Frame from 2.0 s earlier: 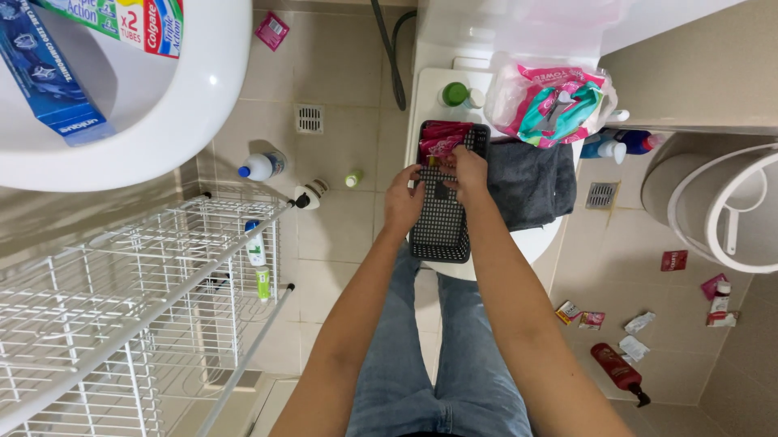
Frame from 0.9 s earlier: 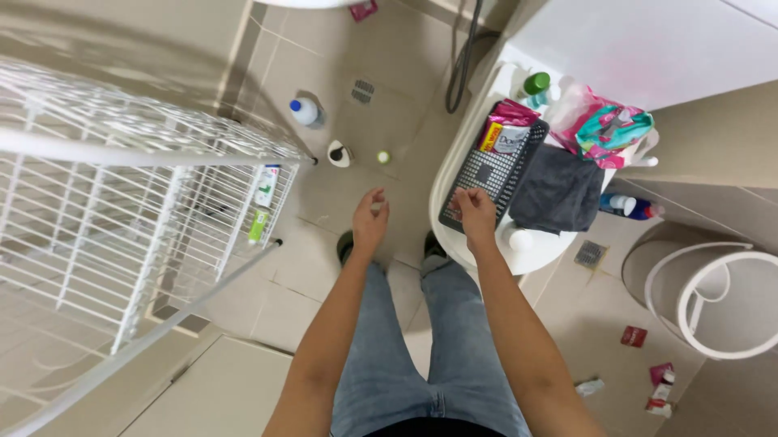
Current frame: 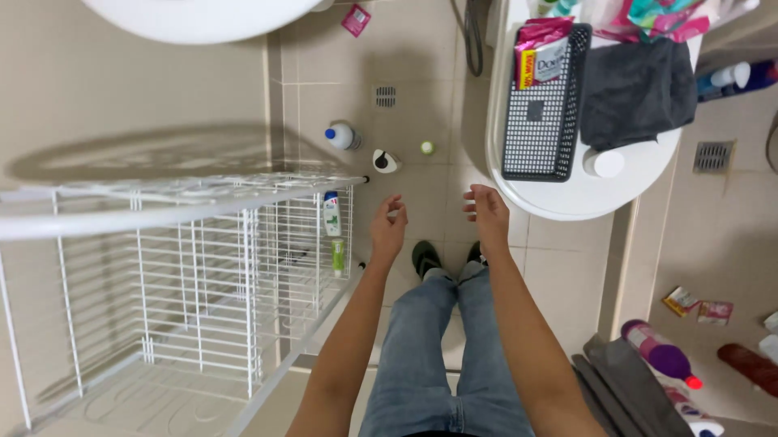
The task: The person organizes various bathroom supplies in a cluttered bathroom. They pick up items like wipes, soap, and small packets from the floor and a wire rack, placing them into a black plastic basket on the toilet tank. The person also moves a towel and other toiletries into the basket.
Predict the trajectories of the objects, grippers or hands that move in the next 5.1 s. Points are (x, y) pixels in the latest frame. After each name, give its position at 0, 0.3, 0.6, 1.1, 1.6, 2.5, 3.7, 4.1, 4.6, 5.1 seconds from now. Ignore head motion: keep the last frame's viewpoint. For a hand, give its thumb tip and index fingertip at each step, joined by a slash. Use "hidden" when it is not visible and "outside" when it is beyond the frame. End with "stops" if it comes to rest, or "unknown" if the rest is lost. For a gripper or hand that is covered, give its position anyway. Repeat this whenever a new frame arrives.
pink Downy sachet with barcode: (356, 19) (356, 19) (356, 19) (356, 19) (356, 19) (356, 19) (388, 44) (390, 51) (401, 55) (416, 33)
left hand: (402, 210)/(400, 197) (414, 183)/(413, 170) (402, 139)/(403, 129) (403, 109)/(403, 100) (381, 83)/(377, 72) (372, 62)/(364, 44) (392, 69)/(390, 62) (392, 73)/(385, 52) (404, 75)/(396, 57) (422, 58)/(406, 27)
right hand: (479, 188)/(470, 189) (485, 169)/(477, 169) (475, 138)/(471, 136) (455, 115)/(456, 113) (429, 87)/(432, 81) (417, 65)/(424, 59) (416, 60)/(422, 53) (417, 67)/(422, 61) (413, 69)/(417, 62) (419, 48)/(419, 43)

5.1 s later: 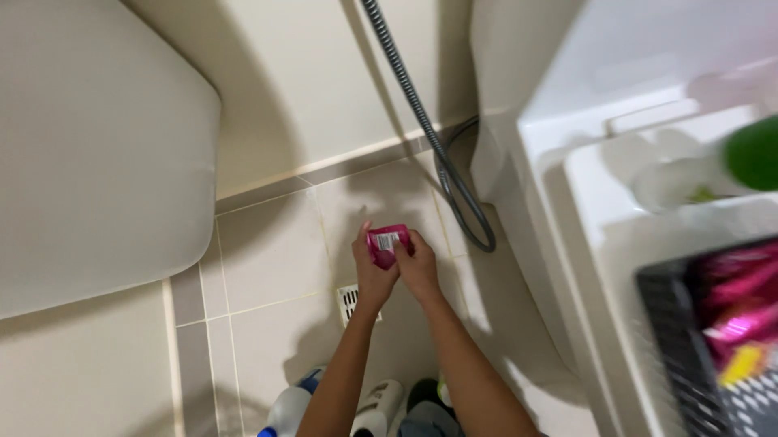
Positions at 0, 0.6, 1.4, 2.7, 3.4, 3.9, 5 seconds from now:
pink Downy sachet with barcode: (388, 244) (500, 367) hidden hidden outside outside (764, 269)
left hand: (406, 258)/(368, 220) (417, 315)/(399, 280) outside unknown
right hand: (397, 243)/(394, 234) (460, 320)/(450, 305) unknown

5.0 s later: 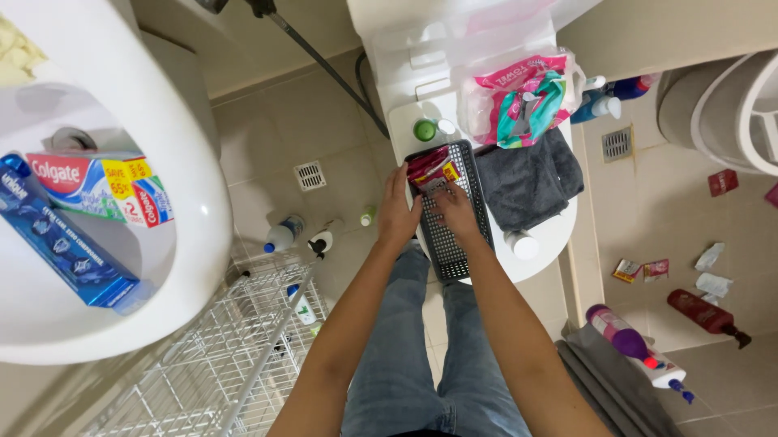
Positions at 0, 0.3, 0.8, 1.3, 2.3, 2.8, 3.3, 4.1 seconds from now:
left hand: (418, 195)/(404, 161) (409, 221)/(393, 190) (416, 312)/(389, 289) (449, 424)/(428, 399) outside/(584, 434) (631, 390)/(643, 359) (749, 302)/(764, 271) outside
right hand: (437, 192)/(449, 184) (444, 208)/(454, 195) (473, 284)/(470, 262) (542, 395)/(537, 374) outside outside/(703, 422) outside outside

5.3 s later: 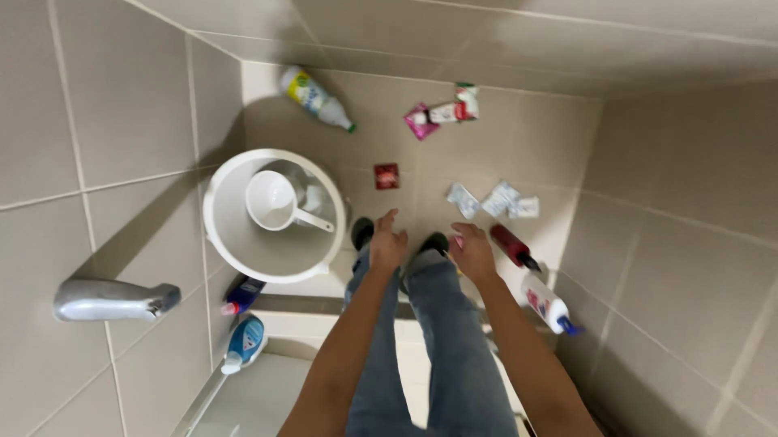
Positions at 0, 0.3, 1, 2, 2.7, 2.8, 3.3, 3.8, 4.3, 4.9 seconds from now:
dark red Downy sachet: (387, 176) (387, 176) (384, 174) (386, 162) (380, 163) (380, 163) (381, 164) (384, 163) (385, 161) (379, 159)
pink floral Downy sachet: (421, 121) (421, 121) (421, 121) (421, 121) (421, 121) (421, 121) (412, 127) (388, 152) (393, 166) (402, 158)
left hand: (403, 232)/(393, 210) (385, 204)/(377, 188) (383, 183)/(371, 176) (384, 167)/(384, 171) (377, 169)/(378, 172) (378, 168)/(377, 171) (379, 166)/(372, 159) (384, 163)/(378, 155) (380, 167)/(379, 159) (373, 164)/(372, 157)
right hand: (448, 241)/(452, 226) (412, 208)/(414, 197) (393, 180)/(392, 162) (416, 147)/(420, 134) (419, 144)/(441, 130) (421, 146)/(441, 132) (415, 139)/(414, 137) (393, 157)/(393, 159) (399, 164)/(398, 165) (419, 153)/(417, 153)

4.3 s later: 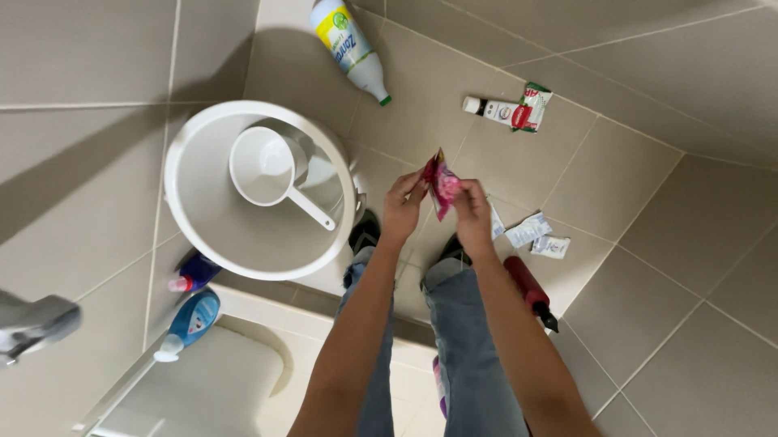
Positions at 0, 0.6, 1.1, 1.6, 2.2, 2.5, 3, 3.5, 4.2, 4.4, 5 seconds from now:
dark red Downy sachet: (432, 172) (426, 170) (452, 175) (451, 173) (456, 177) (452, 153) (452, 148) (459, 138) (475, 144) (507, 162) (603, 285)
pink floral Downy sachet: (445, 187) (467, 181) (462, 197) (461, 197) (466, 185) (455, 161) (450, 154) (457, 143) (472, 147) (500, 164) (583, 276)
green and white Ariel sachet: (534, 107) (534, 107) (534, 107) (534, 107) (534, 107) (534, 107) (525, 114) (519, 117) (589, 150) (657, 200) (720, 378)
left hand: (422, 181)/(424, 167) (414, 176)/(416, 162) (443, 182)/(444, 167) (451, 196)/(451, 180) (453, 186)/(453, 178) (444, 158)/(444, 159) (443, 145)/(441, 145) (449, 136)/(450, 136) (464, 148)/(460, 144) (490, 165)/(488, 164) (558, 284)/(562, 279)
right hand: (457, 188)/(455, 188) (505, 183)/(501, 182) (479, 175)/(479, 171) (470, 172)/(476, 170) (478, 173)/(478, 163) (510, 147)/(519, 137) (503, 128)/(516, 112) (494, 136)/(502, 121) (519, 152)/(531, 139) (539, 186)/(549, 177) (521, 270)/(514, 263)

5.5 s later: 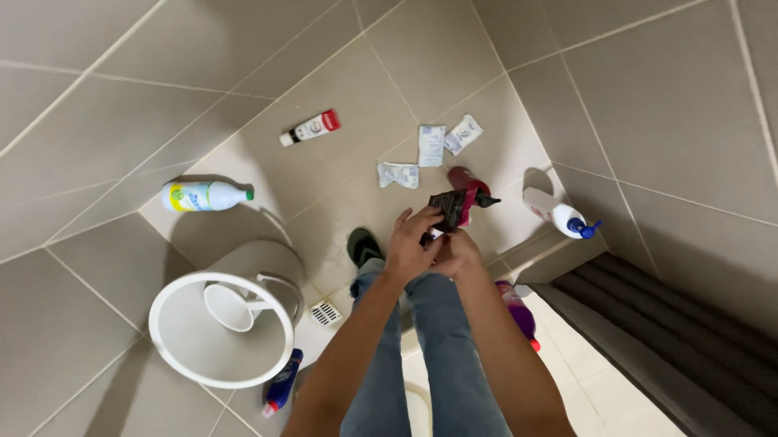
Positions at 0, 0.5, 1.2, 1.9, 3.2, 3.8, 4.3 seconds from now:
dark red Downy sachet: (446, 209) (449, 177) (379, 142) (378, 153) hidden hidden hidden
pink floral Downy sachet: (466, 209) (428, 178) (387, 145) (385, 156) hidden hidden hidden
green and white Ariel sachet: (434, 234) (405, 185) (379, 140) (366, 146) (372, 143) (385, 147) (394, 147)
crumpled white sachet: (397, 175) (397, 175) (397, 175) (397, 175) (408, 181) (450, 155) (441, 160)
white sachet with blue print: (430, 146) (430, 146) (430, 146) (431, 147) (383, 165) (395, 171) (402, 171)
left hand: (441, 233)/(444, 215) (428, 188)/(436, 183) (369, 157)/(371, 152) (365, 162)/(369, 159) (372, 166)/(376, 167) (380, 173)/(385, 170) (384, 173)/(391, 170)
right hand: (444, 230)/(443, 237) (444, 197)/(444, 195) (434, 169)/(440, 169) (432, 161)/(435, 163) (415, 186)/(423, 194) (471, 147)/(477, 143) (456, 153)/(461, 148)

